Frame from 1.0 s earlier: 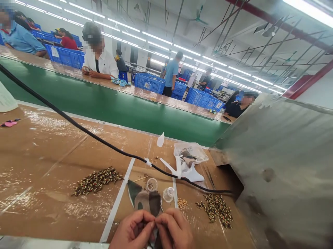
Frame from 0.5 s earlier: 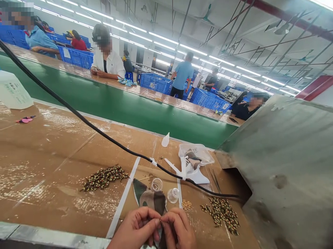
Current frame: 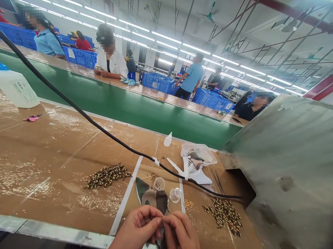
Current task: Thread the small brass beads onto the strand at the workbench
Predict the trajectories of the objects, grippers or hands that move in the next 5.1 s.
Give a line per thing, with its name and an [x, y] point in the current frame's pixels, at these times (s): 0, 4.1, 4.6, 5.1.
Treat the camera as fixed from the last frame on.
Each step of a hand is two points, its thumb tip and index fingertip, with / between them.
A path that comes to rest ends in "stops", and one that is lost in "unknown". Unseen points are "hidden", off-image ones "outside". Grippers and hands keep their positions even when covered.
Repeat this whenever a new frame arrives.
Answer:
left hand: [165, 217]/[162, 222] [148, 197]/[147, 201] unknown

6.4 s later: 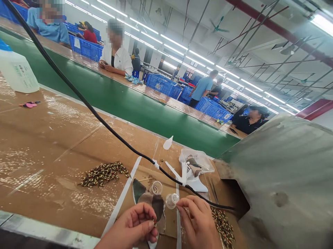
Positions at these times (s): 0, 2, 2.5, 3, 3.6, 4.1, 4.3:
short dark strand with brass beads: [155, 223] [152, 222] [154, 221] [155, 225] [155, 228] [160, 228] [159, 230]
left hand: [158, 222]/[152, 221] [155, 221]/[149, 221] [157, 220]/[152, 220] [159, 224]/[154, 224] [160, 226]/[155, 226] [164, 224]/[157, 229] [164, 228]/[157, 232]

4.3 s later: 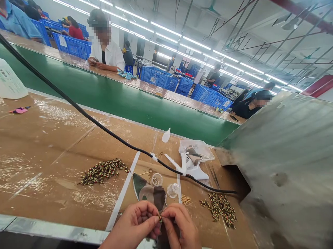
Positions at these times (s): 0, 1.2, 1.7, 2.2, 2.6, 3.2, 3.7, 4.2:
short dark strand with brass beads: hidden [203, 202] [191, 206] [177, 212] [162, 217] [159, 217] stops
small brass bead: hidden hidden hidden [186, 201] [165, 215] hidden hidden hidden
right hand: [167, 218]/[162, 222] [205, 210]/[203, 206] [193, 202]/[190, 204] [189, 203]/[187, 206] [168, 214]/[166, 219] [165, 220]/[162, 222] stops

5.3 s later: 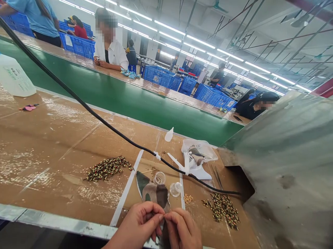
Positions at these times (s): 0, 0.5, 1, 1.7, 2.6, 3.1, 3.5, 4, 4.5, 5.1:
short dark strand with brass beads: [164, 216] [164, 216] [164, 217] [162, 217] [163, 210] [160, 210] [160, 208] [160, 207] [158, 207] [160, 209]
left hand: [168, 213]/[166, 221] [168, 212]/[165, 219] [168, 215]/[167, 221] [166, 216]/[165, 222] [168, 210]/[164, 214] [164, 206]/[161, 212] [165, 206]/[161, 211] [164, 206]/[162, 211] [163, 206]/[160, 212] [163, 209]/[160, 213]
right hand: [169, 221]/[166, 220] [168, 220]/[165, 218] [170, 222]/[165, 219] [169, 221]/[164, 219] [171, 211]/[167, 213] [168, 204]/[166, 203] [168, 201]/[165, 203] [163, 213]/[160, 210] [164, 216]/[158, 209] [165, 213]/[162, 214]

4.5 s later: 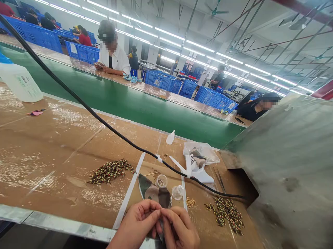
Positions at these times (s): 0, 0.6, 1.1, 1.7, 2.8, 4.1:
short dark strand with brass beads: [161, 210] [163, 212] [163, 212] [163, 212] [163, 214] [165, 218]
left hand: [165, 209]/[162, 215] [165, 212]/[162, 217] [166, 211]/[164, 217] [166, 210]/[165, 217] [166, 213]/[162, 217] [170, 216]/[165, 219]
right hand: [166, 219]/[161, 212] [167, 216]/[164, 217] [168, 217]/[164, 216] [167, 217]/[163, 216] [168, 218]/[164, 220] [171, 220]/[167, 223]

